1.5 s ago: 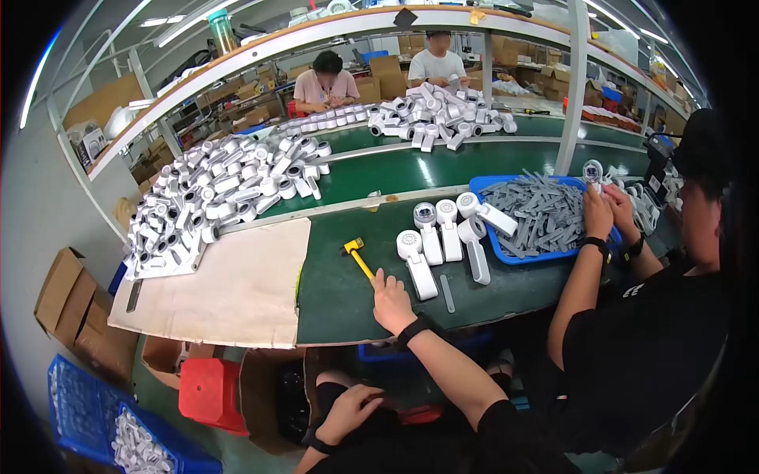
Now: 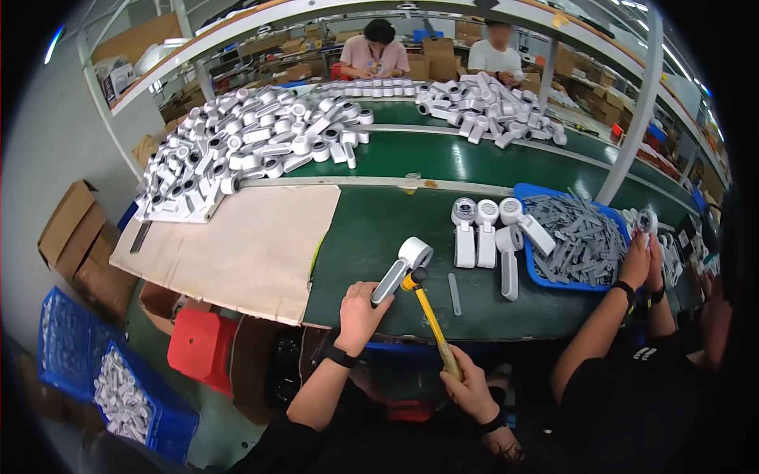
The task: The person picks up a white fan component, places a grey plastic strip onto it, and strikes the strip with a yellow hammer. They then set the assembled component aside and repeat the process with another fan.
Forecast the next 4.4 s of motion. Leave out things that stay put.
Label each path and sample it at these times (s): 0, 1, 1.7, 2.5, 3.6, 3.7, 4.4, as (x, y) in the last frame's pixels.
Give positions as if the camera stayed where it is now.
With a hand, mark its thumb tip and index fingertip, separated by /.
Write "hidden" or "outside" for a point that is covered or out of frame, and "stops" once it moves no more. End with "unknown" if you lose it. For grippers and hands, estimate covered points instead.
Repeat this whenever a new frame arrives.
yellow hammer: (431, 320) (422, 303) (418, 306) (439, 287) (396, 299) (396, 297) (379, 317)
white handheld fan body: (400, 271) (401, 273) (402, 273) (402, 274) (368, 277) stops
left hand: (389, 297)/(379, 286) (387, 297)/(380, 290) (390, 294)/(380, 290) (388, 296)/(381, 287) (359, 299)/(351, 292) stops
right hand: (442, 377)/(447, 348) (454, 355)/(453, 329) (444, 362)/(443, 333) (461, 340)/(465, 310) (432, 351)/(432, 321) (432, 350)/(431, 320) (422, 360)/(416, 333)

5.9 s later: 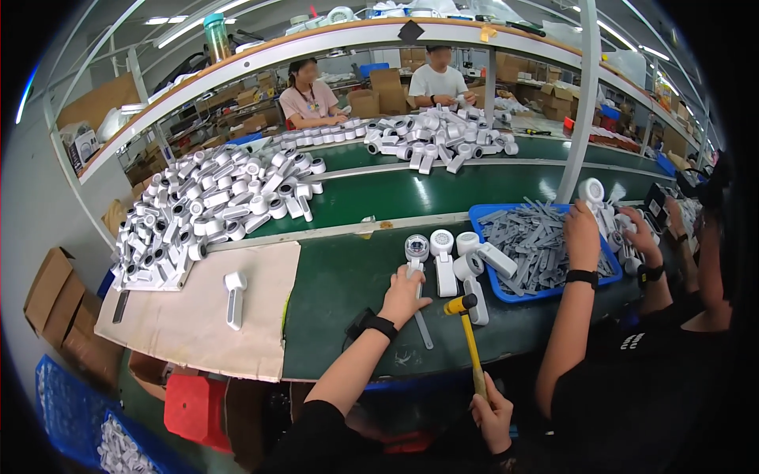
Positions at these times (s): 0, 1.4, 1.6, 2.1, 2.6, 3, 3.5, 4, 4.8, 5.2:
yellow hammer: (471, 344) (373, 337) (364, 348) (381, 334) (395, 324) (378, 337) (352, 333) (350, 336) (353, 333) (336, 361)
white handheld fan body: (416, 262) (351, 311) (354, 310) (350, 312) (349, 314) (317, 323) (318, 323) (321, 317) stops
left hand: (426, 302)/(420, 279) (348, 337)/(337, 330) (347, 337)/(334, 329) (347, 338)/(336, 330) (347, 338)/(333, 323) (321, 342)/(313, 333) (320, 344)/(310, 339) (326, 332)/(316, 328) (324, 342)/(311, 338) (321, 346)/(308, 343)
right hand: (476, 398)/(484, 372) (415, 377)/(407, 351) (406, 381)/(398, 355) (416, 374)/(410, 350) (425, 366)/(423, 339) (415, 380)/(412, 353) (389, 377)/(381, 351) (392, 375)/(381, 349) (391, 378)/(381, 353) (385, 391)/(371, 367)

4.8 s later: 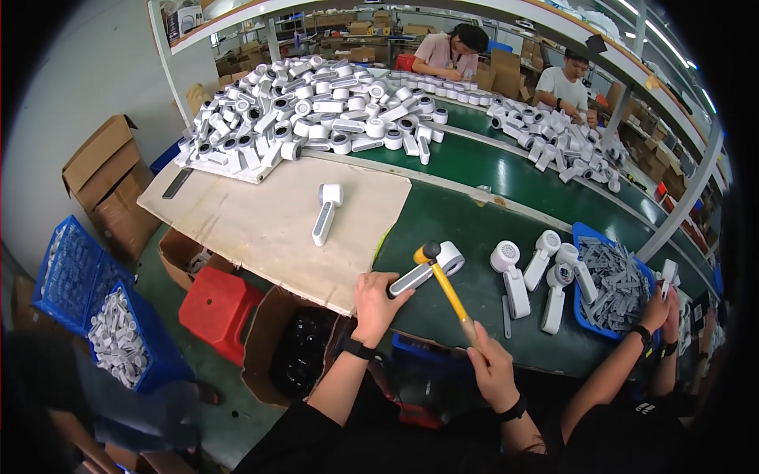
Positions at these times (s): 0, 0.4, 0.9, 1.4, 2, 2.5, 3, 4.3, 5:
yellow hammer: (451, 294) (420, 316) (459, 294) (529, 327) (545, 340) (482, 306) (474, 294) (443, 313) (471, 300)
white handheld fan body: (425, 270) (422, 268) (428, 263) (344, 213) (340, 220) stops
white handheld fan body: (511, 278) (511, 278) (511, 278) (511, 278) (500, 264) (445, 270) (445, 271) (441, 272) (434, 271)
left hand: (406, 291)/(394, 282) (399, 294)/(387, 286) (410, 280)/(403, 264) (352, 229)/(347, 208) (503, 309)/(508, 288) (424, 288)/(419, 274) (427, 289)/(419, 281) (417, 298)/(408, 288) (416, 296)/(405, 283)
right hand: (467, 353)/(472, 325) (455, 363)/(455, 335) (475, 344)/(480, 317) (520, 379)/(535, 357) (528, 390)/(546, 368) (492, 363)/(504, 334) (485, 356)/(492, 328) (470, 366)/(473, 338) (487, 351)/(494, 323)

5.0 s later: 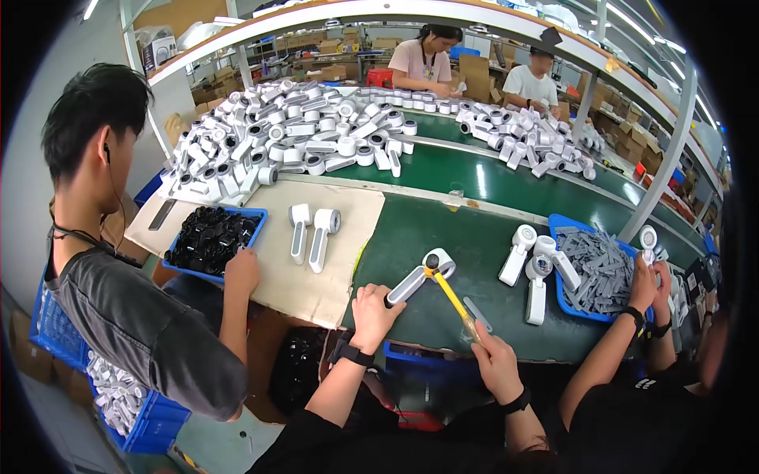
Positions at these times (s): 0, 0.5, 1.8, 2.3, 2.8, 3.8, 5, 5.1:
yellow hammer: (454, 301) (451, 303) (435, 301) (478, 310) (534, 341) (440, 301) (418, 311) (421, 308)
white handheld fan body: (416, 277) (398, 278) (403, 278) (355, 242) (336, 245) stops
white handheld fan body: (517, 255) (517, 255) (517, 255) (517, 255) (518, 248) (411, 282) stops
left hand: (402, 304)/(390, 292) (383, 290)/(373, 285) (389, 299)/(381, 289) (341, 268)/(331, 259) (512, 289)/(516, 274) (394, 299)/(386, 289) (391, 304)/(381, 295) (391, 304)/(382, 296)
right hand: (476, 348)/(479, 321) (470, 357)/(476, 328) (461, 350)/(463, 322) (485, 366)/(497, 339) (521, 392)/(537, 369) (461, 354)/(466, 325) (452, 359)/(450, 332) (450, 360)/(448, 333)

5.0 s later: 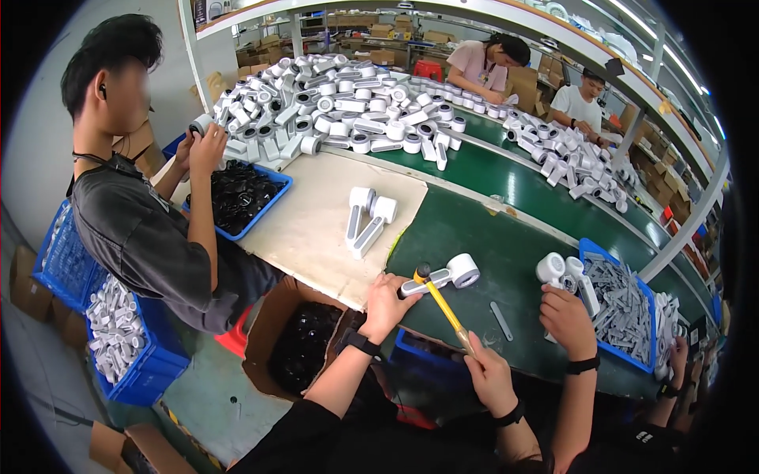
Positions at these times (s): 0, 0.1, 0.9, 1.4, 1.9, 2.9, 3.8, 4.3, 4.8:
yellow hammer: (446, 309) (450, 306) (447, 312) (471, 306) (468, 314) (459, 293) (444, 299) (439, 320) (527, 342)
white handheld fan body: (440, 277) (439, 279) (442, 279) (443, 280) (426, 269) (428, 272) (429, 271) (431, 268) (356, 205)
left hand: (417, 297)/(409, 286) (417, 297)/(410, 287) (417, 298)/(410, 287) (418, 297)/(411, 285) (414, 288)/(406, 276) (410, 293)/(405, 283) (411, 293)/(405, 282) (412, 288)/(406, 277) (373, 228)/(368, 215)
right hand: (470, 363)/(474, 335) (468, 363)/(472, 336) (467, 364)/(471, 338) (483, 356)/(491, 330) (479, 370)/(490, 342) (476, 344)/(482, 317) (467, 352)/(472, 325) (461, 373)/(467, 347) (515, 396)/(532, 373)

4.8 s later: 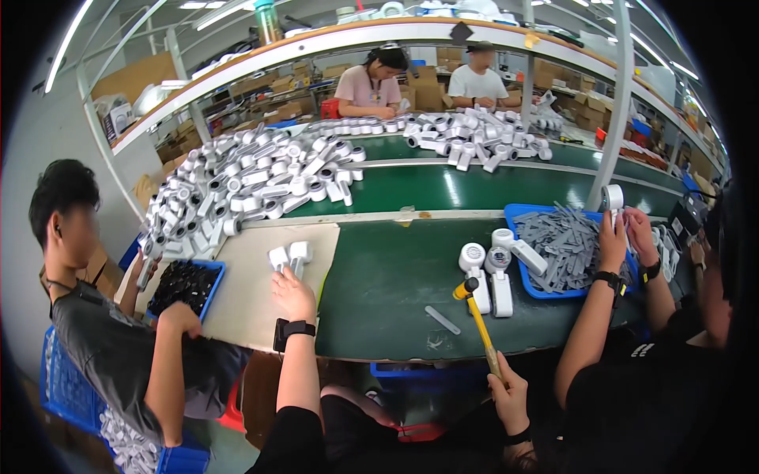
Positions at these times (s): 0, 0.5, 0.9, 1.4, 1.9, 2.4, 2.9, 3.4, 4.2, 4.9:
yellow hammer: (482, 327) (519, 335) (475, 319) (404, 318) (399, 317) (384, 324) (375, 340) (392, 329) (414, 314) (376, 327)
white handheld fan body: (476, 276) (475, 272) (420, 276) (379, 300) (375, 302) (373, 304) (374, 304) (374, 305) (366, 304) (350, 306)
left hand: (306, 280)/(298, 271) (487, 321)/(484, 305) (407, 293)/(400, 271) (366, 321)/(360, 311) (368, 322)/(360, 311) (364, 329)/(354, 319) (364, 328)/(353, 322) (364, 329)/(356, 319) (356, 321)/(352, 308) (349, 329)/(342, 323)
right hand: (492, 379)/(501, 353) (516, 387)/(527, 362) (485, 376)/(493, 348) (435, 363)/(432, 337) (432, 363)/(427, 337) (422, 369)/(414, 343) (420, 376)/(411, 352) (431, 370)/(426, 345) (444, 361)/(442, 333) (416, 365)/(409, 340)

